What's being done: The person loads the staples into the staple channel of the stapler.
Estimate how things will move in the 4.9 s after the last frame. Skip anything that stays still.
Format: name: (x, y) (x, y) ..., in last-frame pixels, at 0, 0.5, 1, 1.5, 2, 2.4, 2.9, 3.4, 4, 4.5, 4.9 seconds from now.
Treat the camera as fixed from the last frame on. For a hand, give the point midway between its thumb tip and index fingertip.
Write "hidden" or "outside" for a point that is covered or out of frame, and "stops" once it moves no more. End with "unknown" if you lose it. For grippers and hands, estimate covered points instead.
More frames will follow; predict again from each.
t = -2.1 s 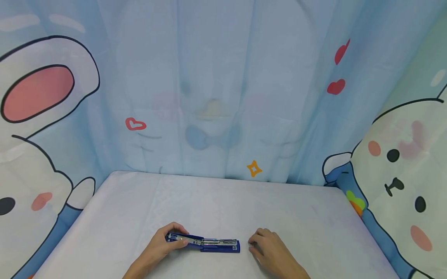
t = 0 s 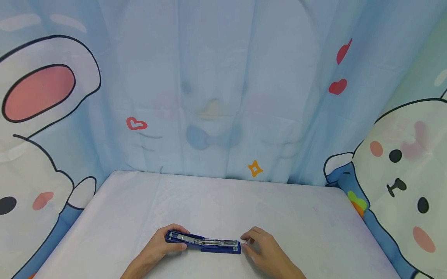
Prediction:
small silver staple strip: (244, 242) (242, 241) (240, 241) (238, 241) (237, 241) (236, 241) (235, 242) (235, 242) (235, 243) (234, 243) (229, 242)

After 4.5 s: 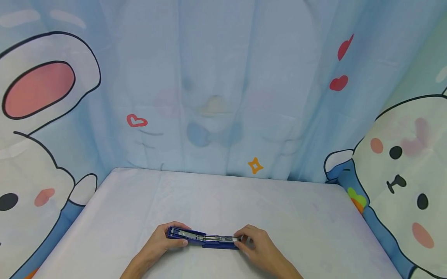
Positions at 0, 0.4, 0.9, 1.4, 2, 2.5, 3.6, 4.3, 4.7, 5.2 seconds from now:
blue stapler: (208, 240) (208, 240) (208, 241) (208, 240) (209, 239) (211, 238) (215, 238) (218, 236) stops
left hand: (203, 231) (203, 231) (203, 233) (203, 231) (205, 230) (210, 229) (220, 227) (224, 228) (227, 229) (229, 230)

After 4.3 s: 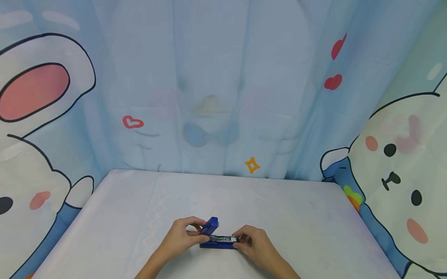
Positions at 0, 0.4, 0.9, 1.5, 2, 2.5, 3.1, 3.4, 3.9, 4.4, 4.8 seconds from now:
left hand: (222, 228) (224, 229) (226, 230) (228, 231) (230, 232) stops

